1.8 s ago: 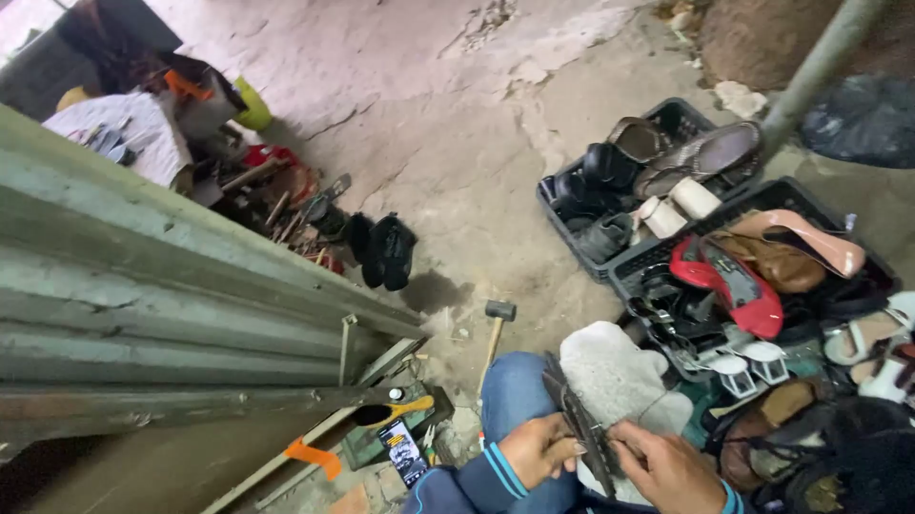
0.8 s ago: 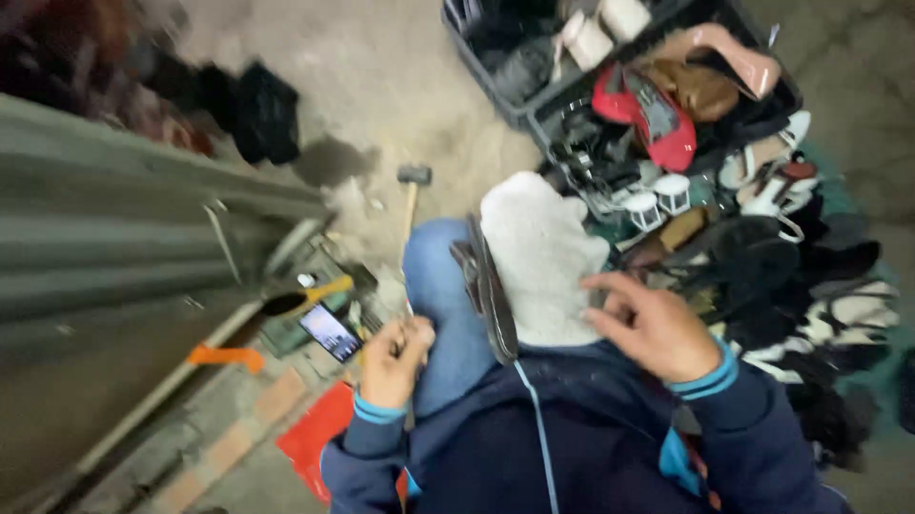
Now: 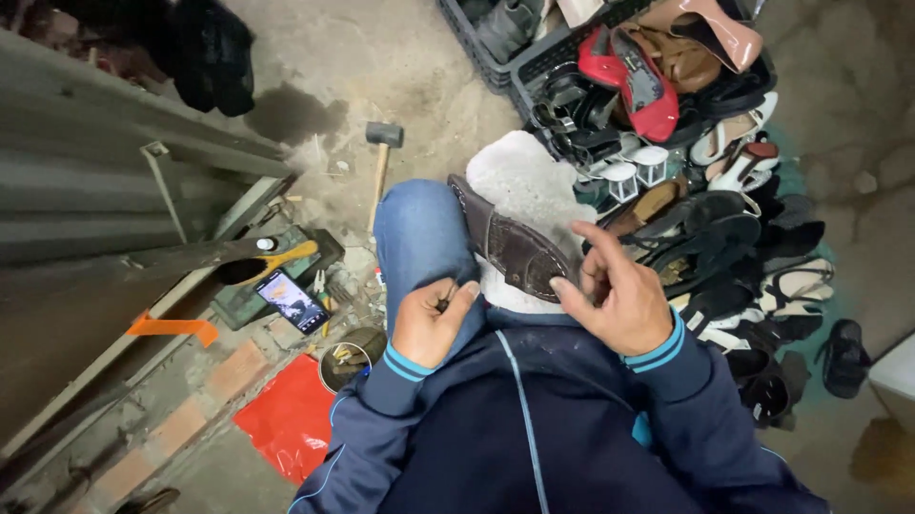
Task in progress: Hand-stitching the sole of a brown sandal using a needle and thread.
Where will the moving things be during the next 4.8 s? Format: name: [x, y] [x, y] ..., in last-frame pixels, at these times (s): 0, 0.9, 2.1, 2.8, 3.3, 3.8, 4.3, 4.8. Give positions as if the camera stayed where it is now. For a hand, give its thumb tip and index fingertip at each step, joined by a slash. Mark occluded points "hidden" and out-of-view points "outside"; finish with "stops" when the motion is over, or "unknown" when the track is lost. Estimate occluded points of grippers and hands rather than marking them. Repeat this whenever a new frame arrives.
brown leather sandal: [512, 243] [512, 242] [486, 250] [486, 250] [486, 250] [486, 250] [486, 250] [503, 244]
stitching awl with wooden handle: [445, 301] [469, 301] hidden [253, 341] [437, 304] [357, 325] [362, 324] hidden
thin dark thread: hidden [491, 282] hidden hidden [514, 262] [436, 296] [441, 290] [422, 295]
left hand: [467, 284]/[454, 318] [494, 291]/[496, 306] [339, 298]/[349, 290] [291, 323]/[293, 315] [453, 292]/[444, 254] [391, 321]/[405, 302] [395, 319]/[414, 300] [360, 333]/[367, 313]
right hand: [559, 278]/[575, 226] [571, 275]/[575, 245] unknown

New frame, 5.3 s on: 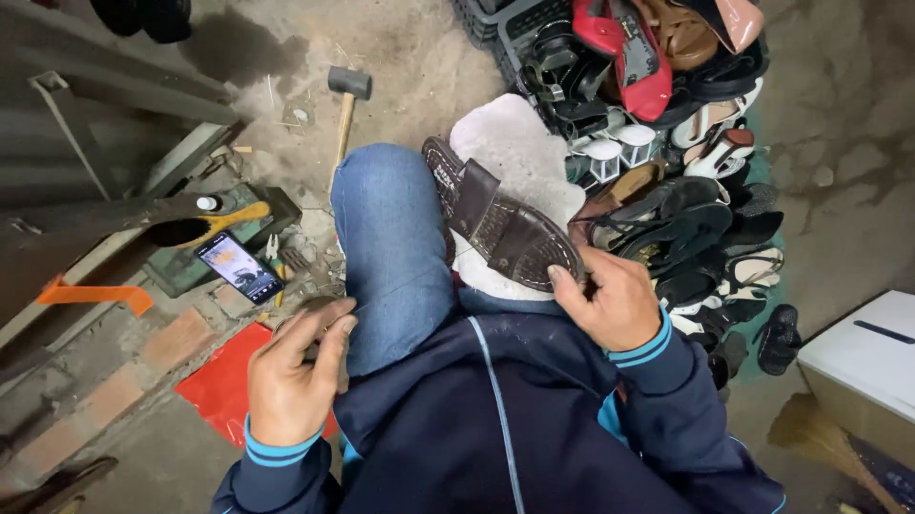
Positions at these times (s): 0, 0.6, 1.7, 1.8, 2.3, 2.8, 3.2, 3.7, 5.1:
brown leather sandal: [500, 218] [504, 218] [505, 215] [510, 218] [510, 208] [513, 204] [523, 198] [494, 207] [479, 209]
stitching awl with wooden handle: hidden [305, 340] [367, 313] [377, 308] [427, 283] [474, 258] [510, 239] hidden [474, 245]
thin dark thread: [400, 286] hidden [443, 240] [443, 240] [443, 240] [443, 240] [443, 240] [443, 240] hidden
left hand: [346, 325]/[352, 313] [348, 316]/[338, 328] [384, 313]/[381, 282] [417, 313]/[416, 269] [500, 271]/[507, 233] [508, 269]/[517, 231] [491, 273]/[508, 232] [458, 269]/[474, 239] [445, 264]/[439, 259]
right hand: [556, 271]/[588, 290] [565, 270]/[572, 279] [564, 258]/[585, 288] [572, 257]/[574, 277] [581, 243]/[579, 275] [582, 243]/[583, 276] [564, 256]/[563, 259] [509, 277]/[514, 247] [524, 229]/[524, 234]

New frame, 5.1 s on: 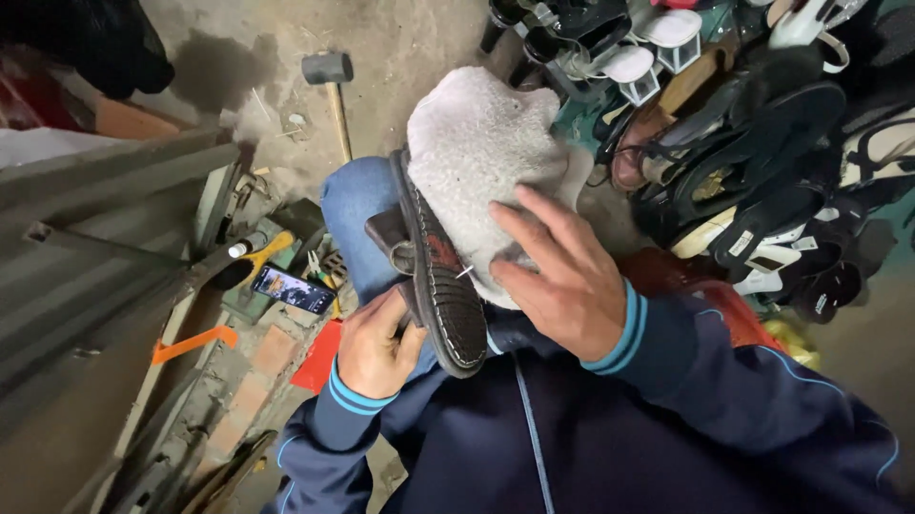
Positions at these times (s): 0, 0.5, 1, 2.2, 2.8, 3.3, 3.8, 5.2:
brown leather sandal: [433, 264] [419, 271] [422, 266] [399, 307] [477, 231] stops
stitching awl with wooden handle: [460, 274] [462, 274] [460, 276] [392, 328] [433, 284] [476, 277] [492, 276] [454, 297]
thin dark thread: hidden [560, 209] [558, 207] [421, 301] hidden hidden hidden hidden
left hand: [427, 312]/[427, 297] [425, 301]/[426, 310] [422, 298]/[422, 309] [406, 332]/[417, 357] [434, 296]/[456, 313] [462, 276]/[470, 265] [471, 267]/[478, 249] [475, 285]/[479, 286]
right hand: [498, 265]/[502, 266] [499, 275]/[473, 269] [496, 282]/[461, 255] [482, 446]/[460, 387] [581, 247]/[571, 268] [580, 240]/[586, 280] stops

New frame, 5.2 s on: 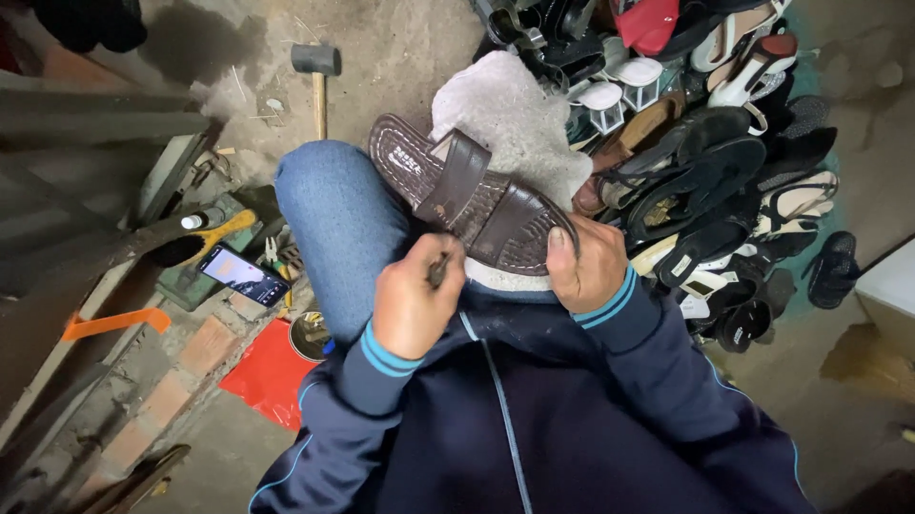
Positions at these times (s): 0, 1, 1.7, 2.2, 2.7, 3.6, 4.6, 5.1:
brown leather sandal: [472, 197] [398, 238] [398, 238] [435, 231] [458, 223] [444, 223] [457, 216] [462, 210]
stitching awl with wooden handle: [437, 268] [340, 322] [323, 342] [362, 346] [403, 289] [413, 286] [440, 274] [450, 266]
thin dark thread: hidden [535, 289] [454, 280] [419, 229] hidden hidden hidden hidden
left hand: [459, 258]/[463, 259] [377, 307]/[370, 326] [359, 319]/[362, 329] [399, 324]/[401, 334] [399, 337]/[389, 290] [409, 301]/[407, 284] [437, 282]/[444, 277] [455, 280]/[453, 269]
right hand: [565, 223]/[559, 262] [654, 243]/[668, 268] [455, 297]/[475, 303] [472, 337]/[503, 286] [529, 280]/[521, 319] [503, 294]/[515, 328] [535, 266]/[558, 313] [521, 265]/[546, 289]

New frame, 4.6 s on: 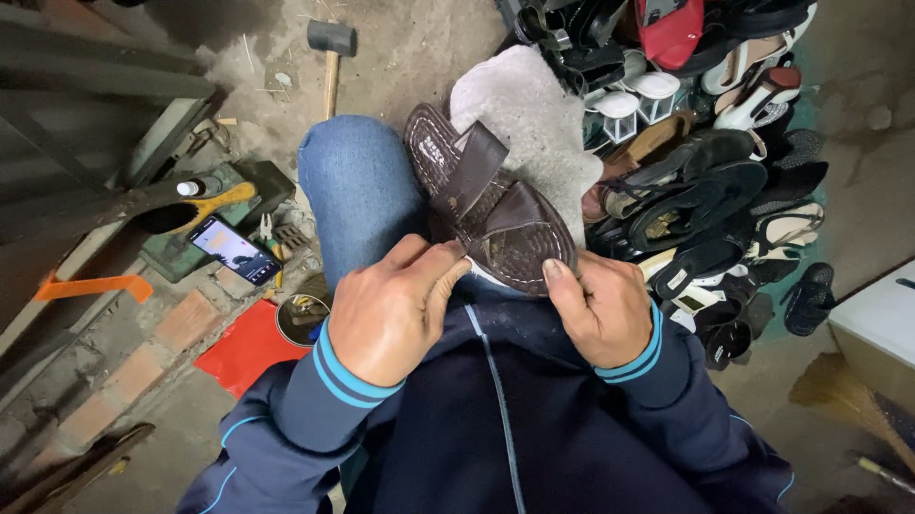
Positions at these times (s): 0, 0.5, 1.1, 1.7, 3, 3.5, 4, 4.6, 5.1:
brown leather sandal: [486, 200] [492, 194] [487, 192] [477, 190] [439, 216] [446, 203] [432, 213] [418, 219] [418, 219]
stitching awl with wooden handle: [465, 257] [473, 251] [477, 235] [475, 240] [454, 244] [468, 227] [375, 274] [315, 331] [357, 311]
thin dark thread: hidden hidden hidden hidden hidden [576, 223] [577, 222] [362, 296] [403, 284]
left hand: [462, 264]/[467, 261] [478, 265]/[474, 255] [458, 251]/[475, 241] [463, 247]/[483, 234] [415, 260]/[418, 255] [425, 241]/[432, 246] [403, 260]/[403, 262] [348, 330]/[300, 361] [386, 317]/[340, 343]
right hand: [559, 258]/[576, 307] [545, 255]/[566, 283] [510, 253]/[519, 253] [500, 266]/[509, 236] [524, 267]/[521, 271] [503, 234]/[486, 209] [477, 247]/[458, 201] [488, 267]/[468, 245] [415, 313]/[403, 314]

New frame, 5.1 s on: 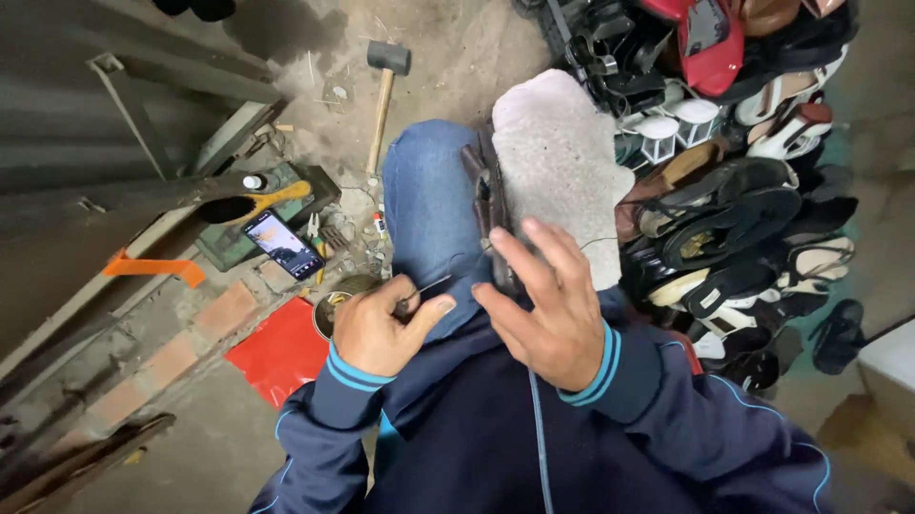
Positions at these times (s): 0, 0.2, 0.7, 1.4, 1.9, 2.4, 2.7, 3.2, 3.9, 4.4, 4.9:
brown leather sandal: [490, 207] [490, 207] [543, 195] [555, 188] [556, 185] [542, 174] [534, 178] [519, 191] [515, 195] [501, 211] [512, 212]
stitching awl with wooden handle: [419, 293] [435, 295] [484, 287] [560, 224] [546, 247] [549, 235] [514, 243] [511, 254] [504, 260] [497, 269] [492, 266]
thin dark thread: [460, 273] [472, 273] hidden hidden [575, 251] [575, 238] [553, 256] hidden hidden hidden [581, 269]
left hand: [445, 300]/[401, 322] [462, 295]/[418, 318] [530, 289]/[508, 289] [553, 231]/[559, 203] [537, 236]/[549, 226] [537, 221]/[542, 213] [532, 232]/[533, 227] [546, 250]/[549, 242] [537, 262]/[538, 256] [532, 272]/[531, 270] [527, 261]/[535, 258]
right hand: [485, 289]/[474, 289] [479, 280]/[476, 275] [582, 250]/[580, 245] [595, 286]/[591, 283] [603, 272]/[596, 256] [577, 277]/[567, 245] [577, 267]/[564, 240] [566, 274]/[551, 236] [572, 260]/[561, 246] [557, 268]/[541, 249] [584, 279]/[581, 279]

